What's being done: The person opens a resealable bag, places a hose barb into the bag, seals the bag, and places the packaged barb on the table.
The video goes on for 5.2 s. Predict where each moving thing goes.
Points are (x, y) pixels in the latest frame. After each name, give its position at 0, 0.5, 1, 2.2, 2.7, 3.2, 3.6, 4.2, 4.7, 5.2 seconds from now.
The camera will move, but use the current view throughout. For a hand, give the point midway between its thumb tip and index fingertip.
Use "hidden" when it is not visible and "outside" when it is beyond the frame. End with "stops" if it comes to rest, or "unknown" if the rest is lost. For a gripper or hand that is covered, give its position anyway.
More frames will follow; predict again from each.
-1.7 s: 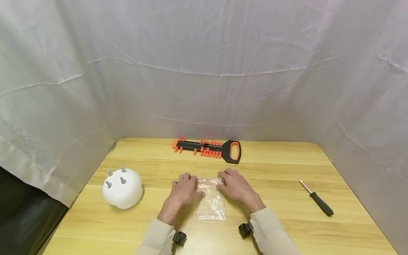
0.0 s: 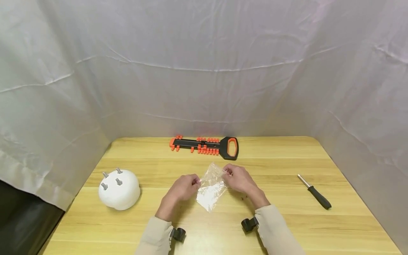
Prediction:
left hand: (201, 185) (200, 176) (207, 176) (221, 188) (221, 187) (221, 187) (216, 186) (213, 185) stops
right hand: (224, 174) (226, 179) (229, 186) (222, 186) (220, 187) (224, 187) (227, 187) (227, 186) stops

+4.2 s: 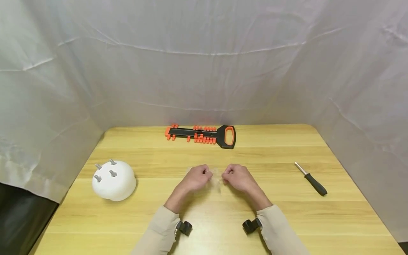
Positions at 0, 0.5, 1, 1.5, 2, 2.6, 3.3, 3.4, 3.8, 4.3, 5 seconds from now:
small metal hose barb: hidden hidden hidden hidden hidden hidden (241, 174) (241, 174) (241, 174) (242, 173) (229, 173)
left hand: (210, 176) (212, 174) (210, 175) (224, 174) (223, 176) stops
right hand: (225, 176) (224, 174) (224, 174) (224, 174) (225, 175) (236, 169) (247, 173) (247, 174) (243, 174) (243, 175) (229, 174)

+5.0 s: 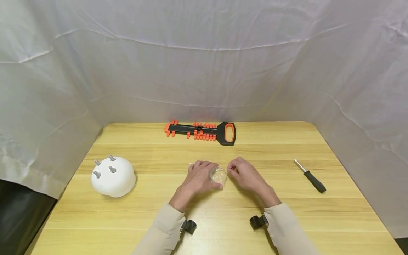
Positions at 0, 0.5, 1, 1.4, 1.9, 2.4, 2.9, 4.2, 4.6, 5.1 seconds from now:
small metal hose barb: (229, 170) (221, 173) (222, 178) (222, 179) (222, 178) (222, 178) (222, 178) hidden hidden hidden
small metal hose barb: (237, 175) (237, 175) (237, 175) (237, 175) (238, 176) (238, 175) (235, 172) (219, 177) stops
right hand: (229, 171) (222, 175) (229, 171) (238, 170) (239, 175) (239, 176) (236, 173) (226, 174) (234, 173) (243, 174)

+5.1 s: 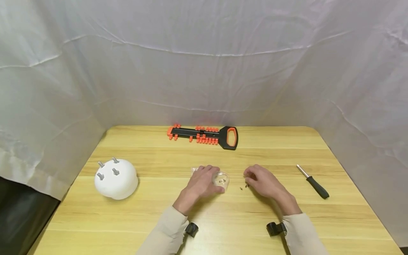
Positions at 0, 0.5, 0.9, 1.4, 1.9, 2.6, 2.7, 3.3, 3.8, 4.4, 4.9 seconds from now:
small metal hose barb: hidden (247, 181) (247, 181) (250, 181) (238, 178) (224, 180) (223, 181) hidden hidden hidden hidden
right hand: (245, 177) (251, 180) (249, 181) (251, 182) (239, 179) (225, 181) (225, 181) (236, 177) (245, 178) stops

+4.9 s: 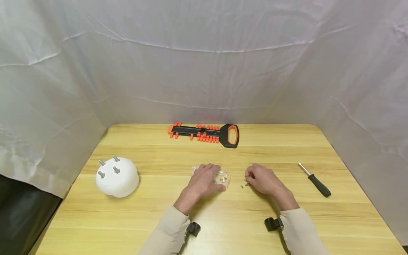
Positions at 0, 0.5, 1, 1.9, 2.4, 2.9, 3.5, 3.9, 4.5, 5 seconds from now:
small metal hose barb: (246, 178) (241, 175) (226, 177) hidden hidden hidden hidden hidden hidden hidden
small metal hose barb: (242, 186) (242, 186) (242, 186) (242, 186) (242, 186) (242, 187) (241, 184) (238, 179) (226, 179) (222, 180)
right hand: (248, 178) (242, 174) (228, 178) (239, 175) (244, 180) (243, 186) (242, 185) (239, 180) (227, 179) (224, 180)

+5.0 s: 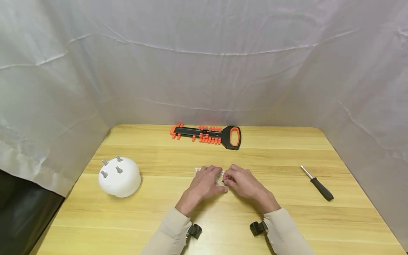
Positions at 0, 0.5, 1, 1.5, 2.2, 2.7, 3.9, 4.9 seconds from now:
small metal hose barb: hidden hidden hidden hidden (258, 185) (256, 181) (225, 181) hidden
right hand: (225, 182) (236, 178) (246, 178) (252, 179) (259, 185) (257, 180) (227, 182) (247, 180)

